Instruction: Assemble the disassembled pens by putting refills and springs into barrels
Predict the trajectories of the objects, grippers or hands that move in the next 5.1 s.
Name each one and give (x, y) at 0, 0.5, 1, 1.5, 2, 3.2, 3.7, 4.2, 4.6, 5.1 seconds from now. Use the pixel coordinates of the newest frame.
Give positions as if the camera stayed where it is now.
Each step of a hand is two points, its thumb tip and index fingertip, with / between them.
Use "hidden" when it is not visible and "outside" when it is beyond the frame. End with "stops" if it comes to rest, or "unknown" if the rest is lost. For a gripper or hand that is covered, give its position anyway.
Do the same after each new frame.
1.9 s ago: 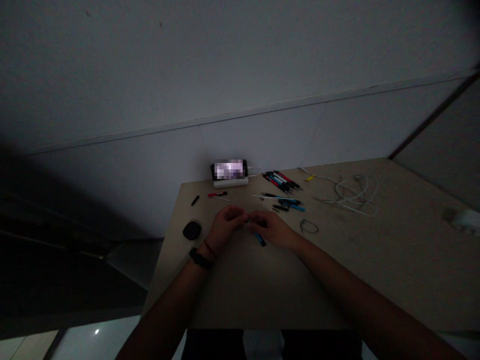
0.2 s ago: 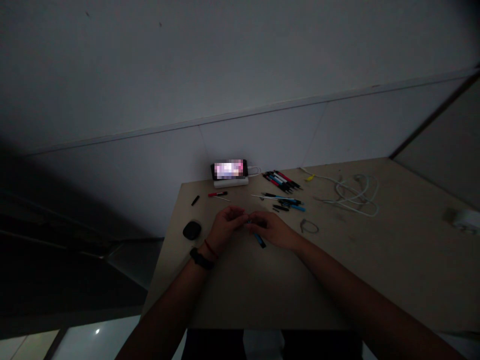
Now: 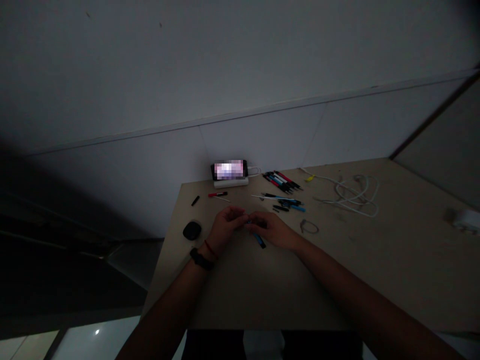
right hand: (244, 227)/(243, 229) (244, 226)/(244, 229) (245, 226)/(243, 228) (245, 228)/(243, 228) (245, 227)/(243, 229) (244, 226)/(243, 228) (245, 227)/(243, 228) (245, 226)/(243, 228) (245, 227)/(244, 228) (246, 225)/(245, 213)

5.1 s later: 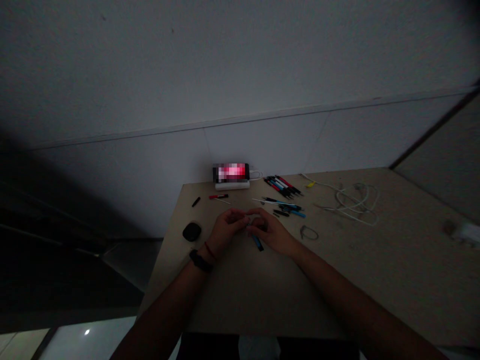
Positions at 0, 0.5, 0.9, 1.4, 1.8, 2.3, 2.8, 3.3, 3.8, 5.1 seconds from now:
blue pen barrel: (257, 241) (255, 240) (258, 239) (245, 221) (229, 210) (232, 211) (227, 210) (228, 214) (240, 226) (243, 235)
left hand: (252, 220)/(246, 218) (253, 222)/(248, 216) (254, 224)/(253, 221) (241, 211)/(240, 208) (223, 199)/(223, 198) (228, 201)/(228, 198) (223, 199)/(224, 198) (225, 201)/(225, 200) (241, 211)/(242, 209) (248, 218)/(250, 216)
right hand: (246, 228)/(246, 217) (246, 230)/(247, 219) (247, 228)/(261, 230) (255, 215)/(256, 225) (251, 221)/(255, 226) (250, 224)/(252, 227) (248, 235)/(241, 231) (263, 217)/(261, 219) (260, 220)/(257, 210) (262, 221)/(257, 223)

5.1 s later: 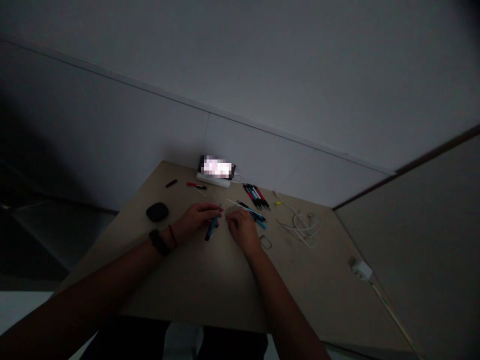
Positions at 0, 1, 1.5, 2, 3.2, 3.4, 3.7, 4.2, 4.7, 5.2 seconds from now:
blue pen barrel: (211, 228) (210, 217) (213, 215) (211, 216) (210, 214) (209, 214) (208, 214) (210, 216) (213, 221) (214, 222)
black pen grip section: (248, 220) (248, 220) (248, 220) (248, 220) (248, 220) (248, 220) (248, 220) (241, 215) (235, 210) (235, 212)
left hand: (222, 213)/(223, 212) (228, 221)/(225, 216) (227, 219)/(226, 216) (226, 219)/(222, 219) (223, 216)/(220, 217) (223, 216)/(220, 217) (223, 215)/(220, 216) (223, 217)/(221, 218) (227, 225)/(222, 226) (227, 228)/(225, 229)

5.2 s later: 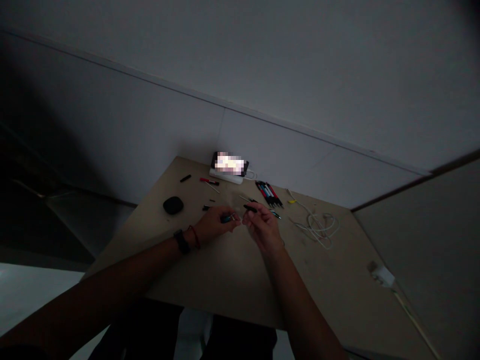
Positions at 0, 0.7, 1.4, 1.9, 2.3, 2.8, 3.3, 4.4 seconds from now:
black pen grip section: (251, 209) (243, 211) (237, 213) (236, 214) (237, 216) (239, 217) (238, 217) (234, 216)
left hand: (241, 224)/(238, 225) (241, 226)/(238, 229) (241, 225)/(246, 220) (239, 225)/(244, 222) (240, 228)/(241, 227) (243, 230)/(242, 231) (243, 230)/(241, 231) (242, 227)/(240, 228)
right hand: (249, 213)/(247, 206) (244, 213)/(238, 211) (238, 216)/(231, 217) (236, 217)/(230, 214) (233, 220)/(234, 222) (241, 219)/(237, 207) (241, 217)/(237, 211) (239, 216)/(236, 216)

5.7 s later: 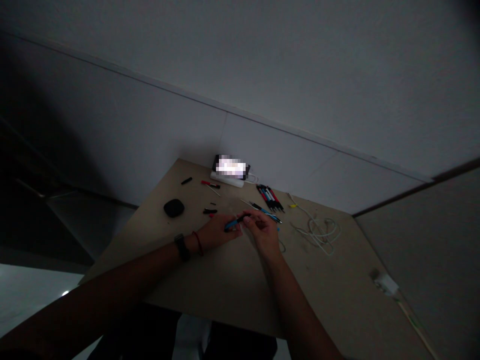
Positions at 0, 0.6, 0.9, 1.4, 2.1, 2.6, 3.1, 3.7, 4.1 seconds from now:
blue pen barrel: (231, 225) (231, 225) (231, 224) (231, 227) (231, 226) (232, 228) (232, 227) (231, 222) (218, 201)
black pen grip section: (241, 218) (242, 218) (244, 218) (243, 220) (243, 220) (244, 221) (243, 220) (243, 216) (219, 191)
left hand: (241, 233)/(237, 233) (243, 234)/(242, 232) (243, 233)/(245, 226) (243, 234)/(246, 224) (243, 233)/(244, 227) (242, 234)/(244, 228) (243, 232)/(247, 221) (243, 230)/(239, 230) (232, 203)/(228, 209)
right hand: (244, 218)/(243, 215) (242, 218)/(242, 218) (241, 221)/(239, 215) (240, 222)/(241, 217) (239, 223)/(240, 219) (237, 223)/(243, 225) (239, 222)/(240, 220) (244, 217)/(243, 209) (235, 222)/(234, 215)

